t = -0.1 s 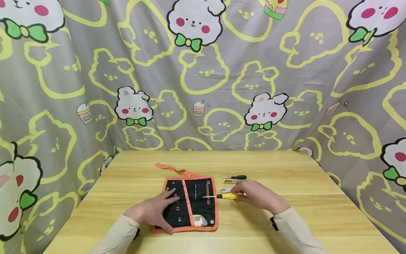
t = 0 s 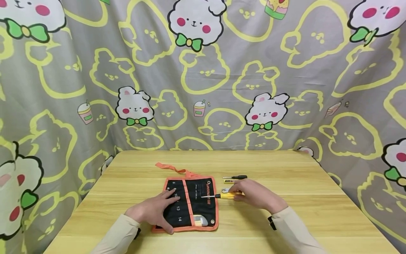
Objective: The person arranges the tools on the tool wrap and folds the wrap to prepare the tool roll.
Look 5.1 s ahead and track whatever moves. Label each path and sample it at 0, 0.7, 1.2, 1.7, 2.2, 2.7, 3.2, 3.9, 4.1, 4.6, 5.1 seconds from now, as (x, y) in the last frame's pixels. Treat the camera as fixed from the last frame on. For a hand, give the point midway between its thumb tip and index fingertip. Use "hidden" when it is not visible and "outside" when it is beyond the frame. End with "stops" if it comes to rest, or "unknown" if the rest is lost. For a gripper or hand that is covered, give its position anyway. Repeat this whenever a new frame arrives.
yellow-handled screwdriver: (224, 196) (215, 196) (215, 200) (213, 201) (211, 202) (207, 204) (203, 206) (201, 207) (201, 207) (200, 207) (198, 208)
right hand: (232, 199) (223, 199) (223, 202) (220, 203) (217, 204) (215, 205) (211, 208) (208, 210) (207, 210) (207, 209) (204, 211)

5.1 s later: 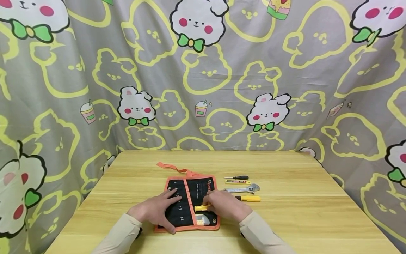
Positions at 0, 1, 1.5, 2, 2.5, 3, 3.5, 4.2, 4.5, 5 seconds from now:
right hand: (205, 211) (199, 212) (207, 209) (206, 208) (205, 209) (202, 210) (200, 209) (198, 210) stops

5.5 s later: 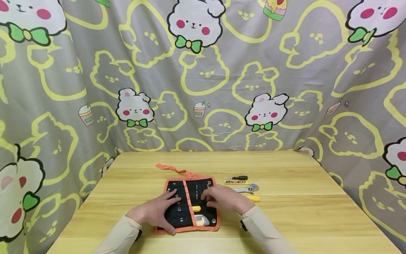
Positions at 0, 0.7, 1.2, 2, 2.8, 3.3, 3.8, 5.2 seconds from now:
yellow-handled screwdriver: (251, 198) (251, 198) (251, 198) (243, 199) (243, 198) (243, 198) (242, 198) (229, 195)
right hand: (204, 204) (237, 193) (249, 195) (250, 199) (249, 202) (249, 201) (248, 201) (234, 196)

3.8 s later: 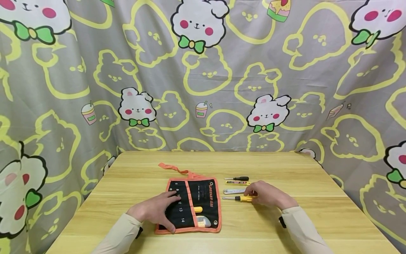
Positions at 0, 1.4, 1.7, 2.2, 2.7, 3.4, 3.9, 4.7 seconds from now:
yellow-handled screwdriver: (244, 198) (231, 195) (227, 196) (217, 196) (212, 197) (207, 198) (204, 199) (202, 199)
right hand: (249, 201) (235, 196) (232, 197) (222, 198) (215, 199) (211, 201) (207, 202) (204, 201)

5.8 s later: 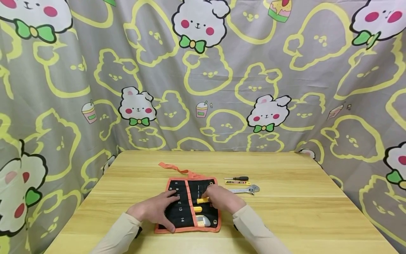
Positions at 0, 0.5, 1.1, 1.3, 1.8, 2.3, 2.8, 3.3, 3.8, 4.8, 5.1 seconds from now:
right hand: (206, 203) (204, 204) (200, 204) (199, 203) (198, 203) (207, 203) (206, 203) (203, 202) (199, 204) (195, 203) (195, 203)

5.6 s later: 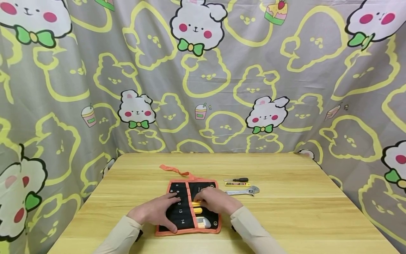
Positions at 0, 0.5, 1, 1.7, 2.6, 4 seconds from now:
right hand: (196, 205) (210, 193) (228, 185) (246, 191) (249, 197) (249, 197)

